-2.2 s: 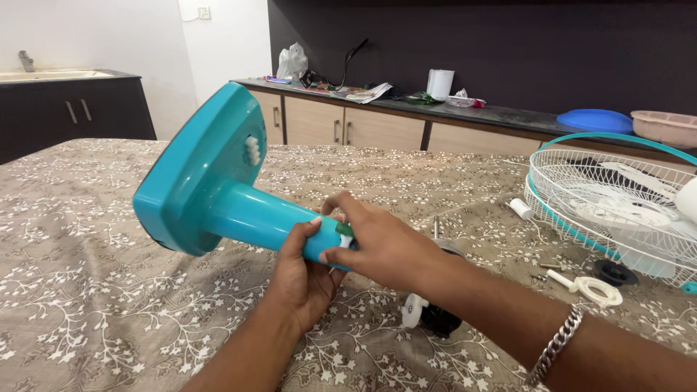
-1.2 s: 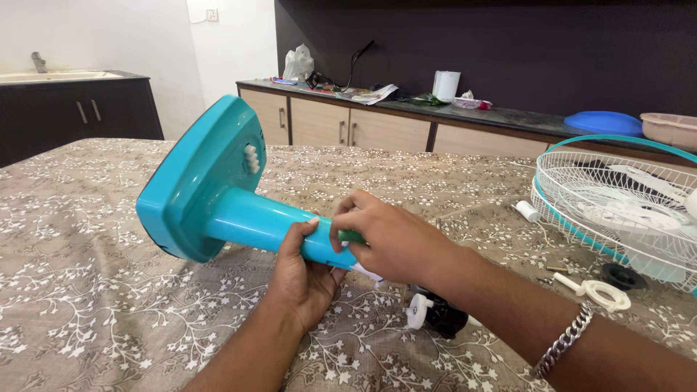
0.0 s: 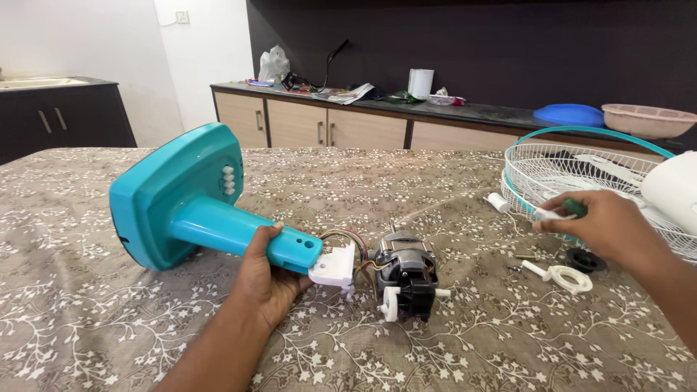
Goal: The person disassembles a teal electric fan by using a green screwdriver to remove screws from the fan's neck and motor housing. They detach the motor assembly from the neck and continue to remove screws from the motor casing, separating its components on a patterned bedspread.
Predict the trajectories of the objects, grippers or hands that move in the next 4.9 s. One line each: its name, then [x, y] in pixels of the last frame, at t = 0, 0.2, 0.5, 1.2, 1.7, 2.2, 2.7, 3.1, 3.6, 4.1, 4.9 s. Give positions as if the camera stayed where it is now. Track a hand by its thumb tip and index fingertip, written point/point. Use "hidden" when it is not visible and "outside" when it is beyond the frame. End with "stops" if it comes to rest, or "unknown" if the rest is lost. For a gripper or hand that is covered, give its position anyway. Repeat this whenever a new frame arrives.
teal fan base with neck: [196, 210] [197, 210] [200, 208] [191, 200] [224, 182] [208, 193] stops
green screwdriver: [574, 209] [556, 223] [537, 231] [511, 226] [454, 232] [444, 245] [437, 262] [443, 256] [417, 276] hidden hidden
fan motor assembly with white bracket: [404, 277] [404, 277] [404, 277] [404, 277] [404, 277] [404, 277] [386, 275] [389, 274] [383, 278] [383, 269] [355, 242]
small white plastic clip: [548, 215] [539, 227] [520, 238] [521, 244] [523, 250] stops
left hand: [278, 227]/[289, 231] [277, 225]/[289, 234] [282, 225]/[288, 235] [248, 217]/[258, 233] [242, 217]/[239, 235] [233, 208]/[223, 188] [346, 307]/[350, 236] [344, 312]/[342, 272] [339, 315]/[350, 248] [341, 286]/[346, 242] [352, 229]/[307, 202]
right hand: [535, 225]/[546, 213] [534, 241]/[537, 229] [527, 240]/[527, 239] [486, 234]/[490, 235] [428, 242]/[429, 235] [419, 250]/[418, 246] [420, 264]/[424, 255] [422, 252]/[428, 249] [373, 335]/[397, 248] [392, 297]/[391, 243] [363, 277]/[380, 207]

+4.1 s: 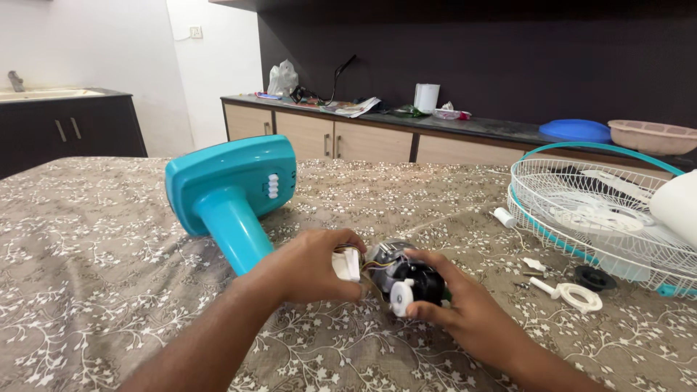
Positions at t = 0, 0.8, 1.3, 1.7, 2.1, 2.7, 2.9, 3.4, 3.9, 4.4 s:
green screwdriver: hidden hidden hidden hidden hidden hidden hidden hidden [423, 260] [425, 222]
fan motor assembly with white bracket: [404, 279] [376, 251] [366, 252] [372, 257] [373, 251] [372, 246] [373, 247] [366, 252] stops
left hand: [356, 295]/[359, 252] [367, 239]/[321, 211] [365, 269]/[303, 253] [376, 320]/[330, 294] [392, 275]/[358, 270] [393, 253]/[359, 227] [390, 259]/[361, 228] [386, 280]/[359, 238] [385, 273]/[353, 233] [382, 272]/[351, 228]
right hand: [407, 307]/[404, 253] [376, 286]/[392, 217] [374, 283]/[393, 229] [392, 278]/[402, 246] [395, 266]/[407, 243] [395, 261]/[402, 240] [393, 266]/[397, 233] [395, 280]/[390, 224] [412, 275]/[412, 241] [414, 230]/[404, 219]

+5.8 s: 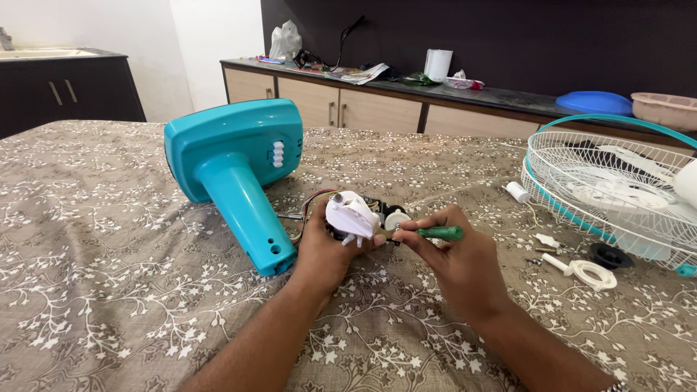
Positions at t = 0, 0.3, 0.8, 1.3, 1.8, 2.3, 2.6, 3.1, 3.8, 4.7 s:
green screwdriver: [433, 232] [434, 228] [425, 222] [415, 224] [418, 219] [421, 215] [423, 222] [422, 219] [421, 226] [422, 233]
right hand: [408, 236]/[420, 229] [410, 233]/[421, 227] [403, 226]/[436, 185] [401, 232]/[402, 198] [410, 229]/[416, 213] [419, 225]/[421, 205] [414, 227]/[417, 212] [418, 231]/[420, 207] [409, 237]/[414, 204] [395, 240]/[401, 231]

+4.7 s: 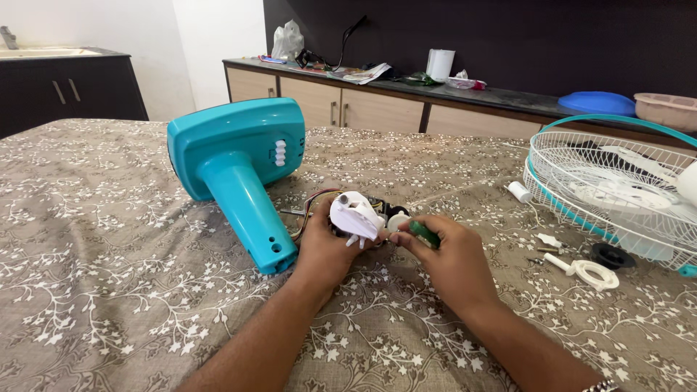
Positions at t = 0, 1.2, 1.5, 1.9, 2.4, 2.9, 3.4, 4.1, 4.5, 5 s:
green screwdriver: [424, 233] [422, 237] [491, 205] [547, 226] [542, 238] [512, 218] [429, 242] [430, 237] [440, 220] hidden
fan motor assembly with white bracket: [368, 219] [366, 221] [367, 223] [365, 221] [364, 221] [362, 220] [364, 219] [364, 227] [367, 227] [363, 234]
left hand: [376, 237]/[354, 200] [370, 236]/[354, 202] [377, 237]/[352, 202] [379, 235]/[353, 204] [379, 235]/[350, 202] [372, 236]/[349, 200] [382, 238]/[353, 205] [357, 223]/[349, 205] [340, 211]/[343, 201] [326, 196]/[363, 208]
right hand: [397, 239]/[403, 230] [419, 237]/[404, 219] [469, 214]/[463, 216] [522, 242]/[530, 243] [521, 256]/[526, 251] [486, 221]/[491, 227] [405, 245]/[409, 225] [394, 253]/[409, 229] [423, 213]/[419, 218] [406, 232]/[393, 240]

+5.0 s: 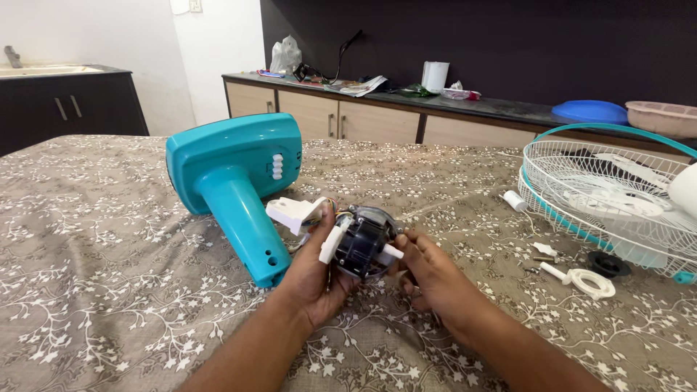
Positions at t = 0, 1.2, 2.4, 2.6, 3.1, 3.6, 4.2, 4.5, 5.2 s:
green screwdriver: hidden [425, 238] [445, 230] [448, 229] [434, 224] [429, 228] [471, 195] [440, 181] [407, 189]
fan motor assembly with white bracket: [360, 243] [378, 242] [371, 255] [368, 238] [379, 229] [388, 237] [386, 233] [382, 224] [380, 225]
left hand: [323, 206]/[360, 217] [353, 219]/[367, 242] [375, 293]/[366, 220] [379, 279]/[364, 203] [391, 269]/[369, 192] [393, 275]/[376, 199] [382, 271]/[375, 200] [390, 263]/[365, 191] [391, 263]/[365, 193]
right hand: [403, 239]/[391, 248] [414, 236]/[401, 244] [411, 223]/[399, 234] [440, 202]/[423, 202] [385, 236]/[413, 205] [385, 271]/[411, 218] [476, 188]/[464, 180] [439, 181]/[437, 169] [397, 194]/[409, 181]

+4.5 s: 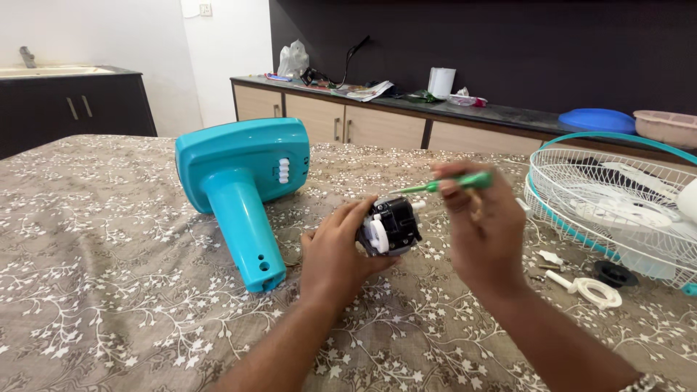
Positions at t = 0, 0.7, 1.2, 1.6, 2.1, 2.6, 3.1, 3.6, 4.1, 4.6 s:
green screwdriver: [449, 184] [416, 191] [414, 188] [408, 190] [401, 183] [398, 192] [395, 187] [405, 173] [408, 175] [405, 180]
right hand: [448, 184]/[446, 172] [406, 196]/[418, 184] [404, 194]/[414, 186] [394, 197]/[405, 187] [390, 196]/[397, 165] [392, 203]/[384, 178] [387, 196]/[375, 163] [406, 178]/[407, 135] [409, 182]/[406, 133] [407, 185]/[399, 143]

